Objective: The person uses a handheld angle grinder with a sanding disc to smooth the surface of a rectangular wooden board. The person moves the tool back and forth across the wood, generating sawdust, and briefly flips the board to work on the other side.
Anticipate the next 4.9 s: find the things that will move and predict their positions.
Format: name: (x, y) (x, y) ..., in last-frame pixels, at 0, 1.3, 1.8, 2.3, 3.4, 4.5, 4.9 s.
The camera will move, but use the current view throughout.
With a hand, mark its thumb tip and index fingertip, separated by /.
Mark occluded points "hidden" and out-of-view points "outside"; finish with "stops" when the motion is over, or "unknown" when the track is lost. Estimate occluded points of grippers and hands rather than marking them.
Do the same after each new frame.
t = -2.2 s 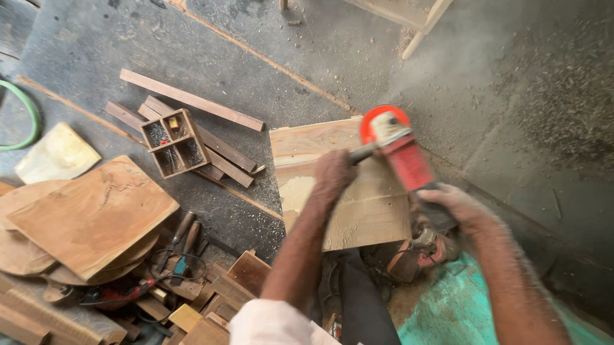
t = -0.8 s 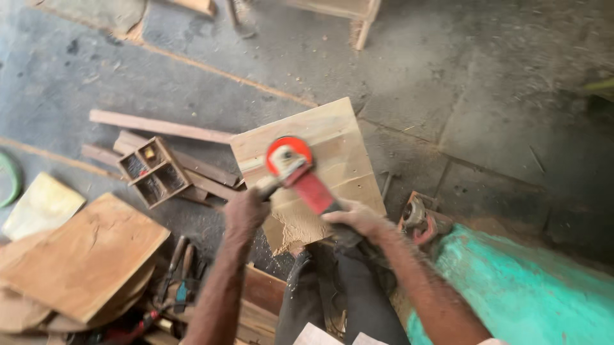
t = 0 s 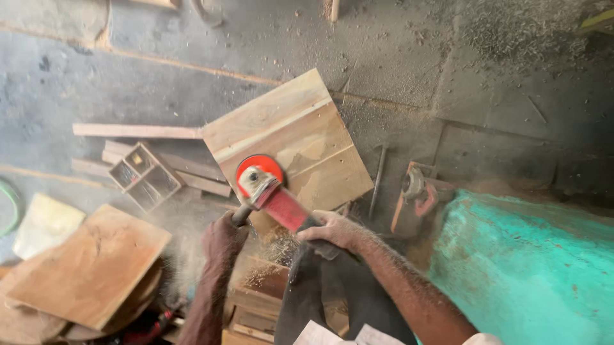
red angle grinder with orange sanding disc: (280, 204) (333, 235) (371, 218) (334, 238) (351, 229) (308, 225) (315, 243)
left hand: (248, 226)/(238, 223) (297, 257)/(291, 253) (326, 234)/(319, 230) (299, 259)/(293, 254) (311, 243)/(305, 241) (275, 242)/(273, 240) (285, 261)/(278, 258)
right hand: (302, 237)/(302, 231) (356, 272)/(354, 261) (392, 249)/(390, 241) (359, 272)/(357, 258) (373, 263)/(370, 253) (327, 258)/(327, 251) (339, 281)/(338, 266)

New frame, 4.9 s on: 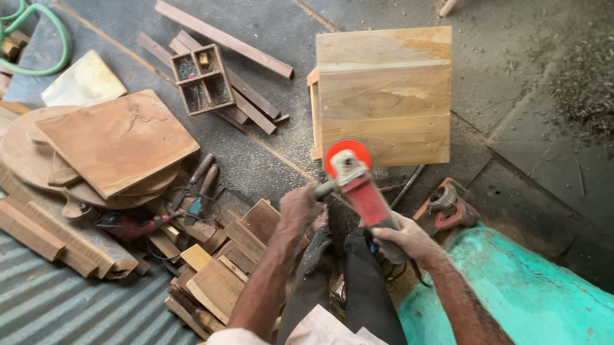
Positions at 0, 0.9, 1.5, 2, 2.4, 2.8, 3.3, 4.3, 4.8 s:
red angle grinder with orange sanding disc: (364, 195) (385, 204) (430, 197) (376, 182) (441, 175) (371, 157) (392, 167) (379, 156) (390, 161)
left hand: (324, 202)/(318, 196) (336, 209)/(331, 204) (379, 198)/(375, 191) (330, 191)/(325, 189) (384, 182)/(379, 179) (326, 169)/(321, 170) (343, 178)/(339, 178) (337, 174)/(333, 170) (342, 172)/(334, 170)
right hand: (381, 233)/(378, 223) (399, 237)/(394, 228) (442, 234)/(436, 223) (395, 218)/(391, 210) (455, 206)/(447, 203) (390, 190)/(389, 188) (405, 197)/(402, 197) (406, 185)/(403, 184) (408, 187)/(403, 186)

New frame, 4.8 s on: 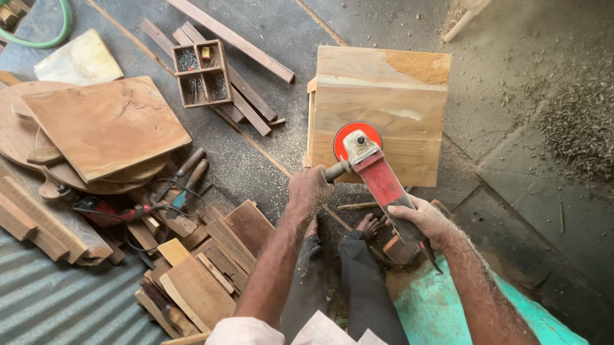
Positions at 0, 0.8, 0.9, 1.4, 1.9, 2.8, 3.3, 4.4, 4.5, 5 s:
red angle grinder with orange sanding disc: (378, 178) (377, 139) (353, 135) (462, 148) (418, 198) (403, 224) (418, 235) (460, 213) (446, 209) (461, 185)
left hand: (329, 184)/(322, 180) (332, 138)/(324, 142) (310, 133)/(304, 135) (405, 134)/(396, 138) (372, 195)/(368, 189) (362, 210)/(354, 201) (370, 212)/(368, 205) (404, 207)/(399, 202) (390, 205)/(386, 200) (414, 193)/(406, 189)
right hand: (391, 207)/(387, 206) (387, 171)/(383, 172) (365, 165)/(363, 168) (473, 176)/(461, 177) (431, 234)/(425, 224) (407, 264)/(400, 256) (423, 270)/(417, 258) (477, 247)/(464, 236) (460, 245)/(451, 236) (482, 218)/(470, 210)

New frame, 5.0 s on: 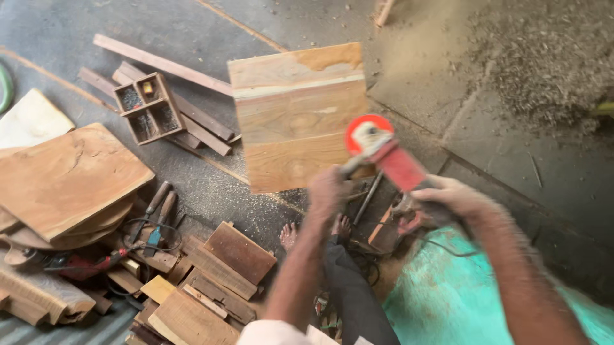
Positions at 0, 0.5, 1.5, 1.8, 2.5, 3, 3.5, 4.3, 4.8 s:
red angle grinder with orange sanding disc: (396, 165) (324, 174) (329, 186) (329, 180) (351, 200) (292, 212) (373, 210) (299, 196) (379, 198)
left hand: (355, 182)/(348, 179) (288, 191)/(278, 189) (284, 193)/(278, 192) (284, 191)/(280, 187) (303, 211)/(302, 208) (254, 226)/(248, 222) (325, 207)/(318, 207) (261, 211)/(256, 206) (329, 199)/(323, 197)
right hand: (417, 194)/(410, 188) (343, 199)/(346, 197) (337, 212)/(338, 209) (342, 210)/(344, 207) (368, 231)/(368, 224) (307, 248)/(308, 238) (386, 242)/(381, 238) (310, 229)/(311, 223) (394, 229)/(386, 223)

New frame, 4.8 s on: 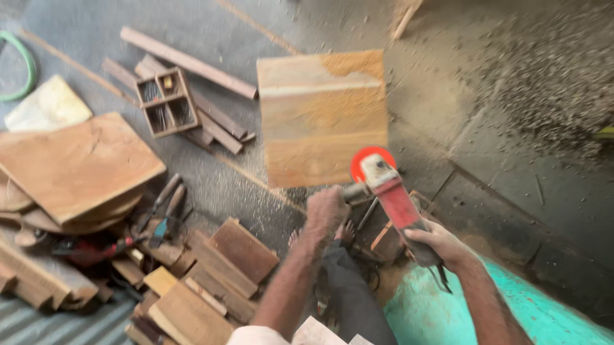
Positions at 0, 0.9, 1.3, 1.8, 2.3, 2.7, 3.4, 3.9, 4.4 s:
red angle grinder with orange sanding disc: (394, 202) (410, 272) (410, 273) (447, 293) (450, 276) (404, 232) (344, 56) (399, 64) (362, 58)
wooden board-topped stool: (324, 119) (313, 126) (331, 147) (432, 97) (402, 80) (342, 71) (343, 58) stops
left hand: (345, 201)/(339, 198) (256, 68)/(257, 88) (284, 76)/(285, 77) (425, 142)/(430, 118) (335, 96)/(375, 94) (272, 70)/(309, 34) (303, 60)/(292, 49) (350, 75)/(344, 76) (323, 72)/(315, 76)
right hand: (408, 233)/(400, 227) (396, 309)/(391, 302) (410, 304)/(403, 296) (432, 325)/(421, 314) (434, 314)/(421, 302) (389, 275)/(386, 262) (351, 91)/(348, 97) (410, 85)/(406, 92) (375, 74)/(375, 84)

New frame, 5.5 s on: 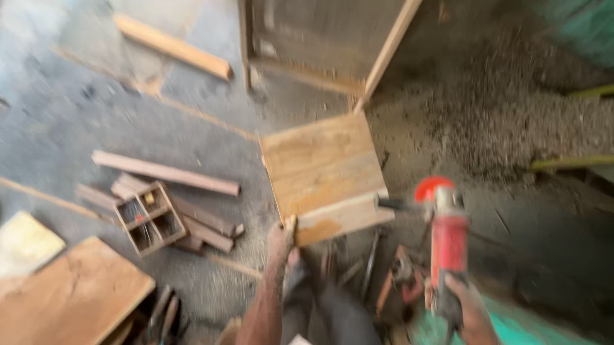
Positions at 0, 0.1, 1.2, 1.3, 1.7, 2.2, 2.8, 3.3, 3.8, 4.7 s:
red angle grinder with orange sanding disc: (448, 240) (439, 259) (282, 241) (291, 243) (275, 235) (282, 235) (266, 235) (341, 231) (302, 244) (278, 262)
wooden board-topped stool: (326, 178) (321, 189) (294, 247) stops
left hand: (293, 220)/(286, 227) (291, 224)/(286, 230) (245, 248)/(239, 248) (254, 249)/(250, 250) (240, 240)/(236, 244) (242, 233)/(241, 239) (230, 239)/(230, 237) (300, 233)/(298, 237) (267, 253)/(265, 252) (244, 275)/(240, 274)
right hand: (445, 279)/(431, 280) (440, 295)/(426, 294) (297, 274)/(297, 271) (303, 275)/(305, 274) (287, 268)/(289, 269) (288, 264)/(292, 267) (276, 266)/(279, 265) (353, 262)/(352, 264) (319, 272)/(320, 270) (296, 293)/(298, 291)

